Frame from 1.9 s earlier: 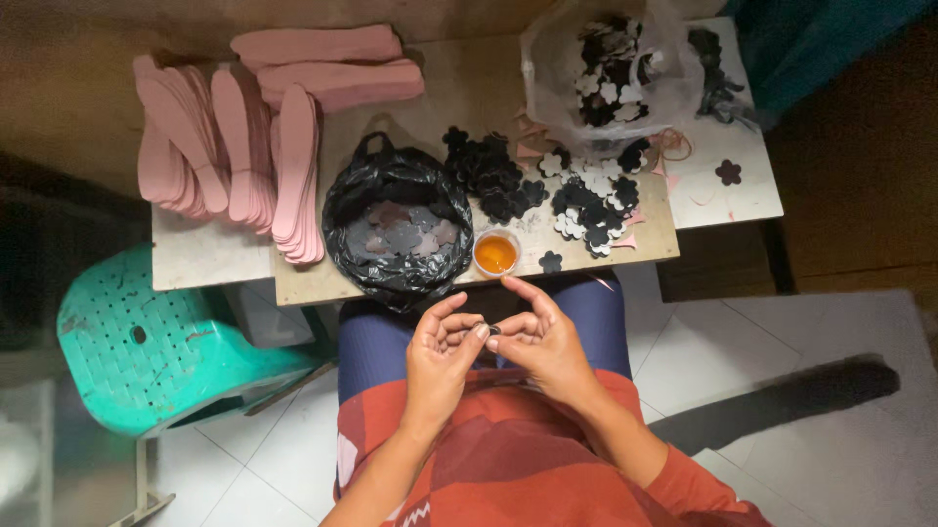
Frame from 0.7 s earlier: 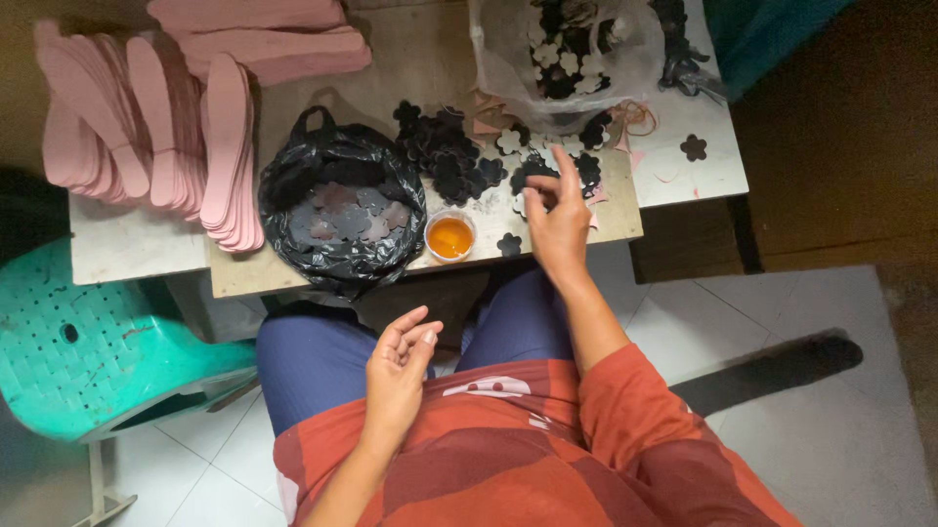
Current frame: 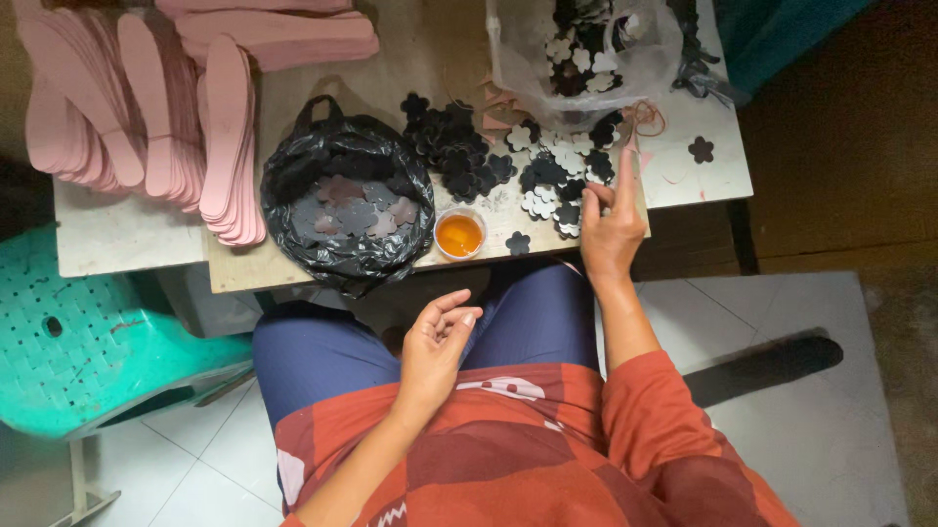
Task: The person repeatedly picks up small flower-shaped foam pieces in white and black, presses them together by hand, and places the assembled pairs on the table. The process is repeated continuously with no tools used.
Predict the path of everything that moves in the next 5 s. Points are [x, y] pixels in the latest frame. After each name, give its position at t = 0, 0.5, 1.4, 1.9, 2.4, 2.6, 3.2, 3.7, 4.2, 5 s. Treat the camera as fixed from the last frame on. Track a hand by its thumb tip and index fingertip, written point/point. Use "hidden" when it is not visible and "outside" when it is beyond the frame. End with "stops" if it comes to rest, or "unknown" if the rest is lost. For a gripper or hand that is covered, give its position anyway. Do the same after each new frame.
black and white foam flower: hidden [607, 210] [458, 339] [453, 329] [450, 330] [454, 331] [456, 339] [458, 327] [460, 319] [440, 333]
left hand: [468, 319]/[467, 295] [473, 318]/[473, 294] [453, 326]/[453, 306] [443, 333]/[437, 291] [441, 334]/[433, 291] [442, 334]/[435, 290] [443, 338]/[443, 298] [348, 235]/[345, 213] [317, 179]/[308, 174] [406, 320]/[413, 306]
right hand: [588, 185]/[632, 140] [592, 208]/[642, 173] [478, 349]/[489, 292] [481, 344]/[463, 329] [476, 349]/[456, 334] [486, 337]/[466, 323] [478, 337]/[479, 302] [475, 331]/[489, 272] [477, 324]/[494, 264] [456, 335]/[471, 266]

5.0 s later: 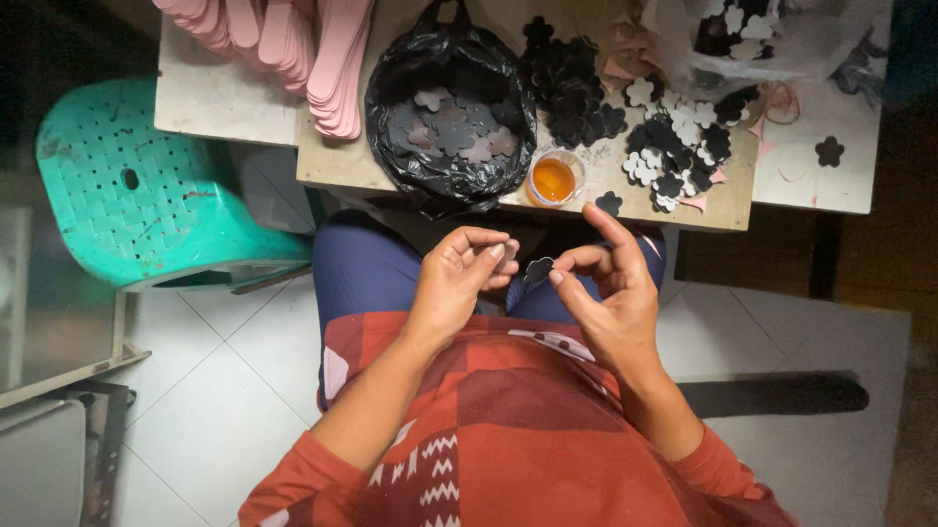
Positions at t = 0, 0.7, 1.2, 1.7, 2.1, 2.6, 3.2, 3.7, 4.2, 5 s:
black and white foam flower: [539, 269] [542, 280] [539, 290] stops
dark brown foam flower: [506, 253] [528, 275] [533, 288] stops
left hand: [498, 250]/[506, 238] [504, 260]/[535, 256] [513, 264]/[539, 270] [525, 274]/[545, 274] [540, 298]/[546, 270] [538, 295]/[540, 279] [534, 288]/[532, 266] [537, 303]/[529, 257] [534, 296]/[525, 257] [532, 290]/[527, 260]
right hand: [555, 276]/[592, 208] [565, 286]/[598, 218] [565, 291]/[593, 216] [561, 292]/[588, 219] [560, 292]/[589, 220] [559, 294]/[588, 221] [551, 291]/[574, 234] [558, 286]/[572, 238] [555, 290]/[571, 239] [552, 287]/[565, 242]

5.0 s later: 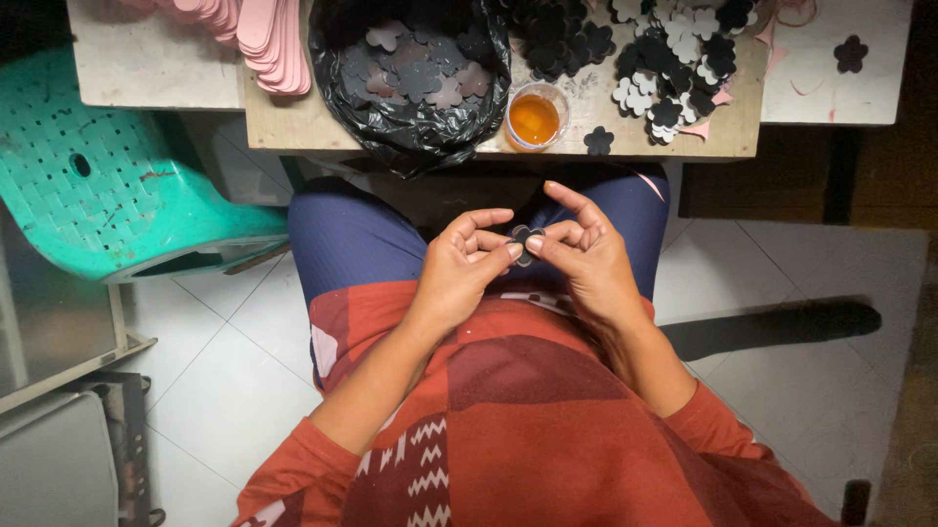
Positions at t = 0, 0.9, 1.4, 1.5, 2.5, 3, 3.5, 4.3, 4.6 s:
white foam flower: hidden hidden hidden hidden hidden [692, 109] [498, 218] stops
left hand: [515, 247]/[509, 214] [511, 238]/[506, 211] [508, 234]/[503, 211] [504, 231]/[498, 206] [479, 217]/[478, 198] [503, 225]/[505, 206] [491, 217]/[491, 196] [478, 216]/[483, 198] [478, 216]/[482, 198]
right hand: [537, 242]/[549, 190] [532, 247]/[556, 181] [533, 244]/[550, 183] [530, 245]/[550, 181] [634, 102]/[723, 16] [693, 98]/[744, 61] [519, 226]/[541, 161] [516, 149]/[541, 116] [520, 168]/[551, 139]

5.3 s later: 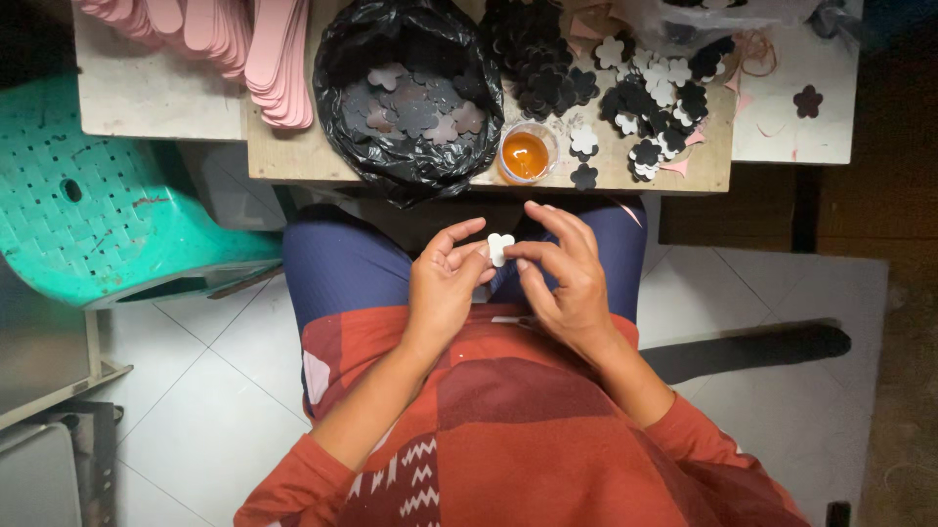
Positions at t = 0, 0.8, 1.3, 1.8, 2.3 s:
right hand: [524, 263]/[514, 248] [529, 275]/[516, 266] [530, 267]/[532, 230] [534, 252]/[545, 204] [519, 251]/[534, 204]

